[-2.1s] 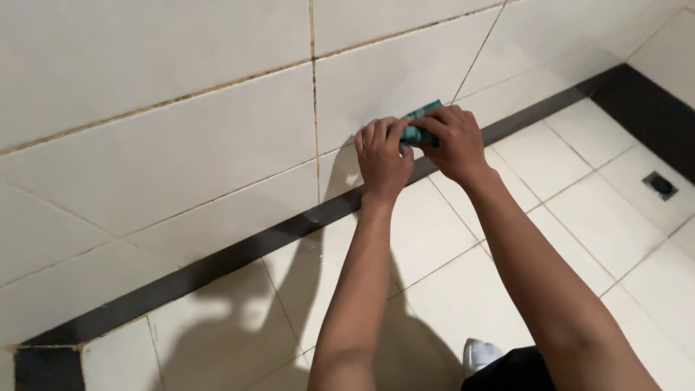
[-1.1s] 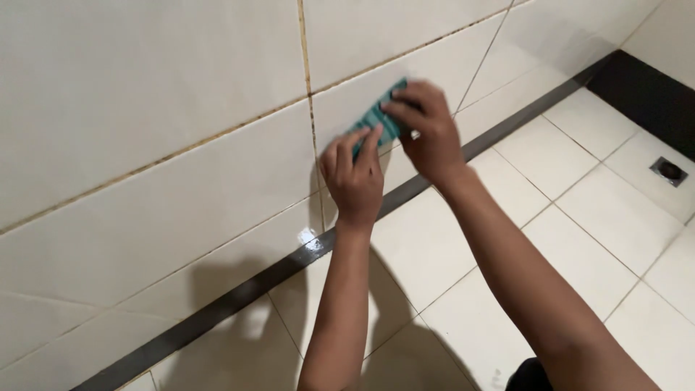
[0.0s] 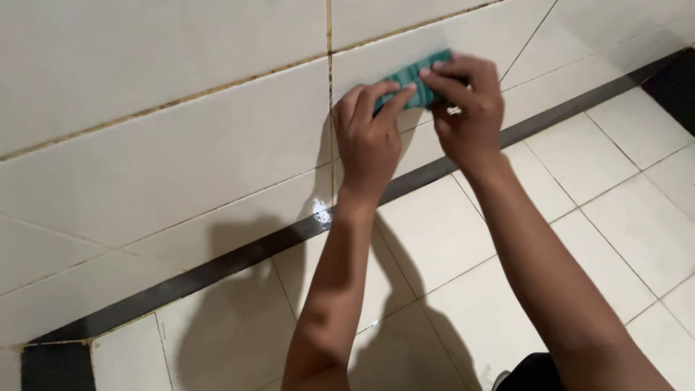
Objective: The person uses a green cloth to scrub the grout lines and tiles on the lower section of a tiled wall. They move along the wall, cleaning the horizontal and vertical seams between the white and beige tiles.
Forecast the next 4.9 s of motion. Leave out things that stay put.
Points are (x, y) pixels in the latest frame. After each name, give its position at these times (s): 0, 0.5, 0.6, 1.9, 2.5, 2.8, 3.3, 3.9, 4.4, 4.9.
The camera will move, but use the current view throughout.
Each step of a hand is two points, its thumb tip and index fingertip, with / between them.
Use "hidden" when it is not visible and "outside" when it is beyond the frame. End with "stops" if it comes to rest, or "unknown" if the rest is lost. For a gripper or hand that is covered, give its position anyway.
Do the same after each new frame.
green striped cloth: (414, 84) (418, 83) (415, 79) (465, 117) (495, 113) (483, 132) (454, 147) (413, 173) (398, 193) (451, 127)
left hand: (393, 108)/(411, 86) (399, 113)/(419, 92) (396, 103)/(416, 83) (440, 140)/(460, 123) (467, 132)/(482, 120) (464, 136)/(475, 127) (427, 157)/(443, 145) (390, 184)/(401, 174) (376, 199)/(392, 189) (429, 145)/(445, 127)
right hand: (436, 97)/(423, 76) (441, 94)/(427, 77) (436, 91)/(424, 69) (484, 141)/(492, 113) (531, 140)/(542, 112) (540, 131)/(551, 102) (517, 126)/(527, 99) (468, 123)/(477, 96) (444, 132)/(445, 106) (447, 151)/(465, 117)

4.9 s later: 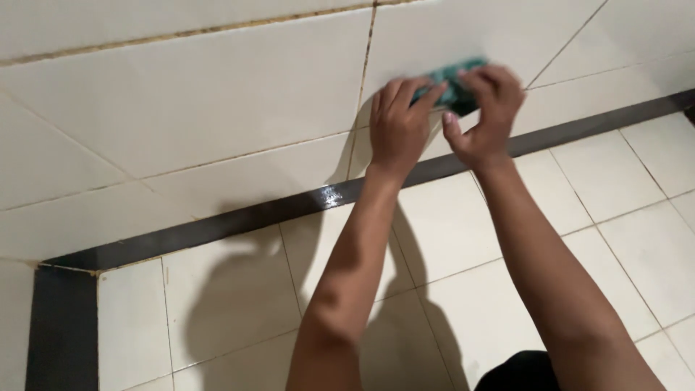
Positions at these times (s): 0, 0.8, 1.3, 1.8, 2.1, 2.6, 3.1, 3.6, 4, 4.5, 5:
green striped cloth: (447, 87) (451, 64) (447, 57) (423, 86) (419, 102) (414, 91) (427, 111) (421, 146) (440, 131) (401, 168) (420, 104)
left hand: (426, 104)/(442, 85) (425, 83)/(448, 64) (422, 78)/(438, 63) (400, 103)/(416, 89) (393, 117)/(413, 103) (388, 108)/(407, 94) (400, 117)/(416, 107) (407, 151)/(414, 147) (423, 141)/(433, 134) (389, 172)/(393, 170) (396, 118)/(407, 108)
right hand: (443, 111)/(462, 77) (455, 87)/(452, 68) (455, 74)/(448, 55) (440, 102)/(426, 87) (434, 120)/(421, 105) (430, 105)/(416, 92) (446, 126)/(446, 100) (475, 142)/(472, 118) (477, 146)/(474, 124) (468, 151)/(463, 132) (435, 129)/(440, 94)

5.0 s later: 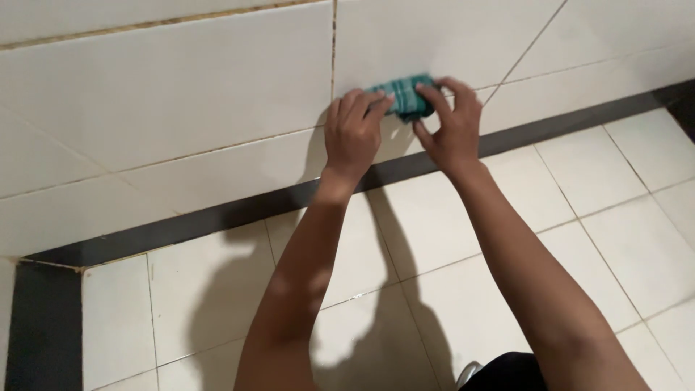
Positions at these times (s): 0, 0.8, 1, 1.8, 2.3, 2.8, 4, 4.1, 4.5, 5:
green striped cloth: (402, 97) (389, 70) (391, 94) (451, 110) (421, 165) (446, 136) (442, 50) (445, 54) (440, 74) (454, 49)
left hand: (378, 109)/(389, 100) (359, 86)/(373, 69) (365, 102)/(382, 89) (435, 121)/(447, 108) (408, 171)/(414, 166) (426, 144)/(440, 134) (397, 75)/(424, 63) (399, 81)/(427, 70) (404, 101)/(428, 91) (415, 68)/(439, 53)
right hand: (417, 122)/(421, 87) (407, 108)/(412, 61) (415, 125)/(412, 84) (487, 147)/(493, 116) (483, 163)/(484, 134) (478, 161)/(476, 135) (455, 85)/(473, 51) (458, 88)/(472, 55) (456, 107)/(465, 80) (477, 76)/(482, 45)

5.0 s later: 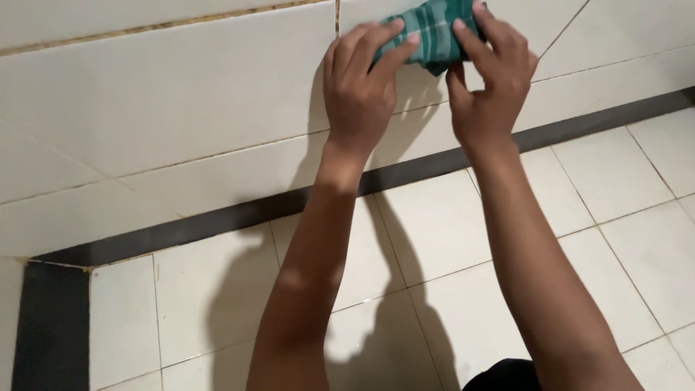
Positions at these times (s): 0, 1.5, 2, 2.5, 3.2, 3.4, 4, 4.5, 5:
green striped cloth: (430, 34) (447, 150) (431, 141) (415, 158) (385, 175) (378, 174) (444, 65) (431, 139) (435, 178)
left hand: (391, 53)/(413, 37) (433, 158)/(440, 153) (418, 158)/(433, 146) (399, 170)/(414, 158) (370, 179)/(382, 171) (362, 179)/(373, 169) (393, 85)/(423, 62) (412, 149)/(426, 136) (418, 186)/(430, 166)
right hand: (456, 62)/(457, 29) (474, 175)/(473, 159) (493, 180)/(486, 163) (470, 178)/(463, 162) (410, 188)/(400, 166) (389, 199)/(384, 170) (441, 92)/(450, 76) (431, 161)/(435, 143) (443, 187)/(446, 173)

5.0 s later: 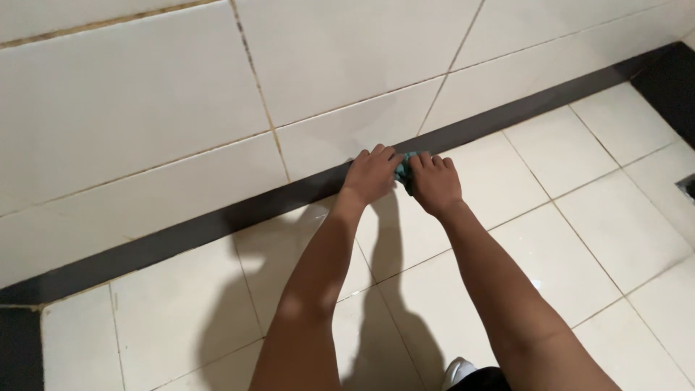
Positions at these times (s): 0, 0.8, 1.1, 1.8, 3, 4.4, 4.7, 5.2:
green striped cloth: (405, 171) (410, 165) (410, 165) (419, 162) (440, 158) (428, 93) (395, 91) (373, 91)
left hand: (389, 179)/(399, 158) (412, 180)/(407, 150) (410, 181)/(402, 159) (416, 171)/(408, 157) (440, 166)/(433, 146) (399, 113)/(421, 83) (372, 114)/(392, 87) (352, 116)/(367, 87)
right hand: (414, 179)/(416, 165) (425, 177)/(427, 159) (422, 175)/(426, 159) (431, 162)/(429, 151) (461, 151)/(452, 141) (411, 136)/(439, 83) (396, 120)/(408, 83) (389, 108)/(386, 78)

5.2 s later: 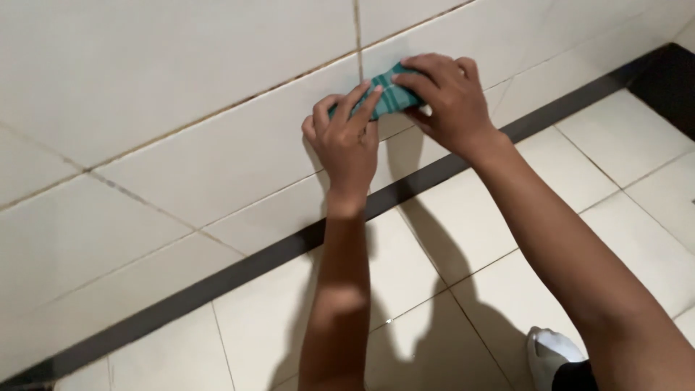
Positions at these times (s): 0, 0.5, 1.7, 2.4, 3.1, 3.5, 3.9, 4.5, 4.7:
green striped cloth: (386, 93) (400, 67) (404, 126) (393, 148) (398, 168) (387, 159) (376, 161) (409, 111) (405, 132)
left hand: (368, 121)/(378, 91) (370, 111)/(372, 80) (374, 147)/(382, 135) (333, 193)/(335, 164) (342, 210)/(344, 171) (336, 208)/(341, 170) (339, 204)/(345, 168) (332, 198)/(339, 162) (339, 193)/(347, 157)
right hand: (405, 108)/(397, 79) (435, 68)/(420, 46) (428, 134)/(416, 121) (420, 145)/(401, 138) (426, 167)/(403, 160) (418, 156)/(394, 153) (404, 162)/(385, 152) (437, 119)/(423, 107) (434, 133)/(418, 117)

